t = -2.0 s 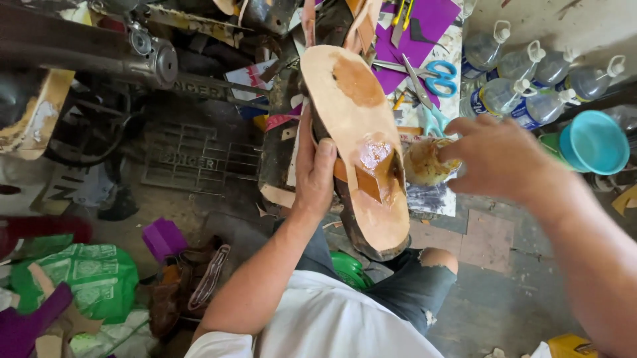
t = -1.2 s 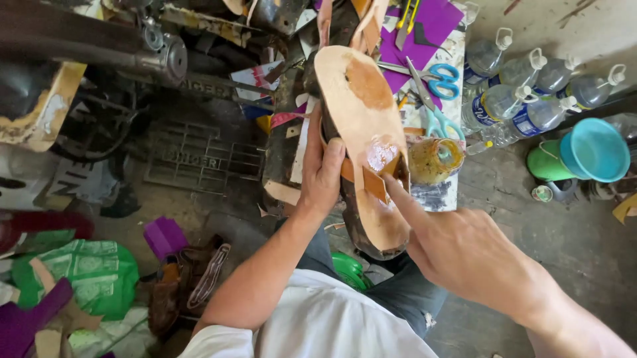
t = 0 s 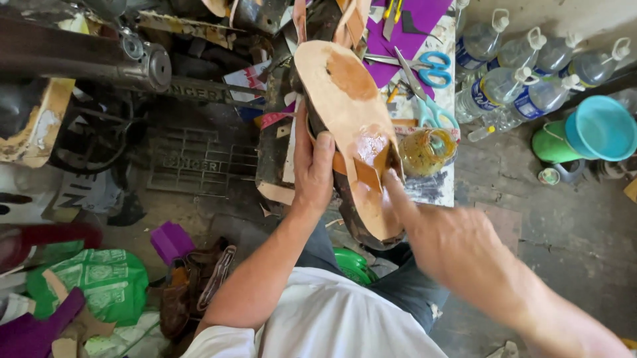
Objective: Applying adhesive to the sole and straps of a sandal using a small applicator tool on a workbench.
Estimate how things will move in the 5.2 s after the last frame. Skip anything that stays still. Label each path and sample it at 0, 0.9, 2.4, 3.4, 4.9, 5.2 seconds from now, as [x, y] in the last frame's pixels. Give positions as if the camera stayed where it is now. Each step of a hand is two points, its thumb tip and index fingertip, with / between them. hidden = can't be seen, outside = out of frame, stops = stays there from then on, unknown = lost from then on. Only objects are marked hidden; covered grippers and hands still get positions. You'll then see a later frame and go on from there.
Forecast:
tan leather sandal on a dark shoe last: [351, 142] [353, 142] [356, 158] [372, 161] [360, 153] [364, 153]
left hand: [325, 136]/[305, 99] [322, 134]/[305, 98] [321, 102]/[370, 106] [336, 111]/[349, 110] [317, 108]/[370, 109] [322, 110]/[375, 110]
right hand: [429, 225]/[389, 171] [464, 196]/[445, 156] [426, 153]/[347, 142] [446, 161]/[365, 144] [488, 141]/[458, 123] [481, 163]/[463, 147]

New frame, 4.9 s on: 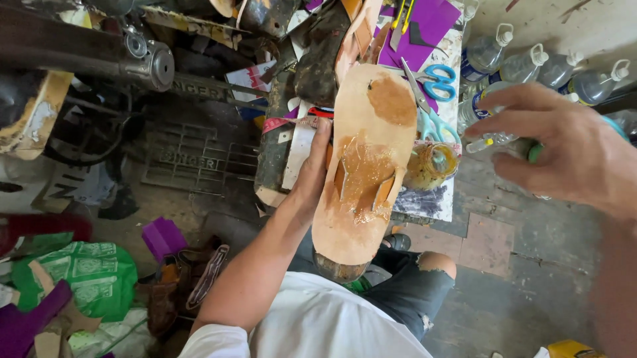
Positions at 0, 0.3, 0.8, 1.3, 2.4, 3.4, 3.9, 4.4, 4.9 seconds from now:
tan leather sandal on a dark shoe last: [363, 167] [368, 167] [376, 170] [379, 165] [381, 167] [376, 160] [378, 159] [379, 160] [333, 146]
left hand: [324, 121]/[376, 123] [328, 122]/[380, 125] [334, 127]/[370, 121] [331, 130]/[341, 119] [336, 131]/[365, 119] [328, 128]/[357, 111] [330, 131]/[349, 108] [335, 133]/[350, 107] [286, 150]/[312, 117]
right hand: [493, 162]/[463, 142] [484, 184]/[467, 166] [430, 257]/[368, 191] [423, 268]/[360, 210] [430, 253]/[384, 199] [450, 184]/[451, 173] [407, 272]/[403, 208] [411, 271]/[379, 218] [453, 197]/[433, 160]

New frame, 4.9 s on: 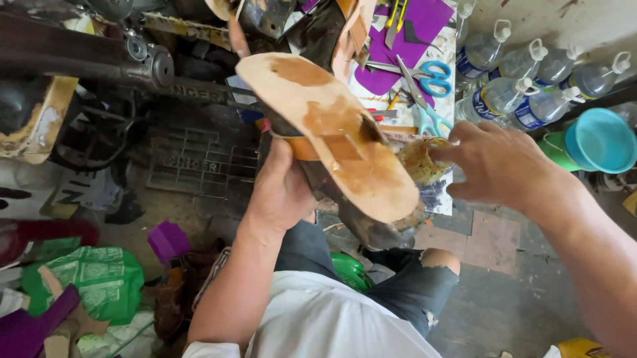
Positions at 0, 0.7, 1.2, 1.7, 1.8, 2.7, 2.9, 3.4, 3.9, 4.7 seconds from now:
tan leather sandal on a dark shoe last: [328, 141] [284, 158] [306, 230] [319, 241] [320, 242] [327, 243] [326, 242] [316, 234] [317, 236] [326, 241]
left hand: [282, 146]/[308, 114] [317, 190]/[303, 151] [290, 227]/[288, 208] [302, 228]/[304, 219] [305, 228]/[306, 218] [310, 231]/[309, 220] [305, 228]/[304, 219] [293, 233]/[291, 209] [303, 222]/[296, 211] [311, 230]/[312, 220]
right hand: [451, 191]/[430, 154] [470, 174]/[459, 152] [423, 286]/[408, 229] [378, 267]/[365, 220] [374, 269]/[363, 223] [355, 300]/[365, 238] [350, 300]/[355, 274] [454, 201]/[446, 163] [467, 163]/[457, 141] [393, 259]/[384, 219]

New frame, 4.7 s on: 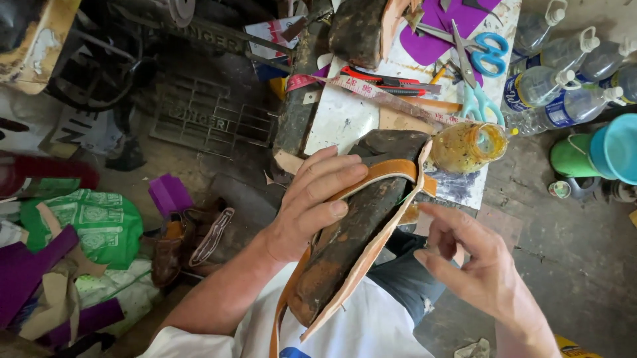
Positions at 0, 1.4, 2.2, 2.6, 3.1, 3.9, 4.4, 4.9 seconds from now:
right hand: [420, 252]/[417, 208] [404, 249]/[421, 194] [393, 259]/[407, 204] [418, 260]/[418, 217] [472, 186]/[476, 151] [421, 253]/[415, 205] [423, 249]/[419, 200] [403, 258]/[399, 206]

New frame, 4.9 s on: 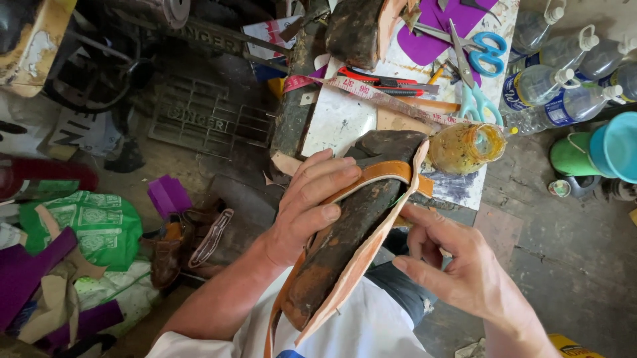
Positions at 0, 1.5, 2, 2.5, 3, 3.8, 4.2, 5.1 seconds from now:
tan leather sandal on a dark shoe last: [355, 231] [344, 205] [334, 186] [336, 163] [287, 103] outside outside outside
tan leather sandal on a dark shoe last: [363, 25] [363, 25] [363, 25] [363, 25] [363, 25] [363, 25] [363, 25] outside
left hand: [331, 215]/[339, 206] [303, 180]/[335, 148] [333, 184]/[328, 140] [344, 179]/[328, 131] [339, 170]/[311, 100] outside outside outside
right hand: [400, 261]/[396, 208] [367, 258]/[382, 219] [348, 298]/[360, 232] [337, 258]/[344, 212] [439, 254]/[502, 205] [484, 235]/[504, 215] [472, 233]/[488, 214] [464, 222]/[484, 207]

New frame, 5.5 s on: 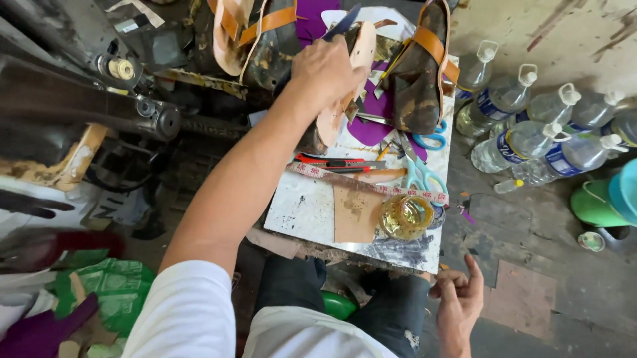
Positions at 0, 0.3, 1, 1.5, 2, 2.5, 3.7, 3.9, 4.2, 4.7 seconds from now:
tan leather sandal on a dark shoe last: [336, 87] [332, 89] [297, 162] [329, 234] stops
left hand: [370, 71]/[340, 50] [359, 74]/[346, 34] [252, 132]/[284, 125] [274, 205]/[296, 171] [275, 209]/[292, 170] [282, 216]/[298, 168] stops
right hand: [446, 279]/[468, 258] [439, 285]/[460, 266] [452, 249]/[447, 216] [435, 243]/[426, 219] [438, 248]/[425, 220] [450, 252]/[438, 213] [382, 221]/[341, 172] [364, 201]/[337, 161] [369, 213]/[342, 175] [353, 202]/[306, 180]

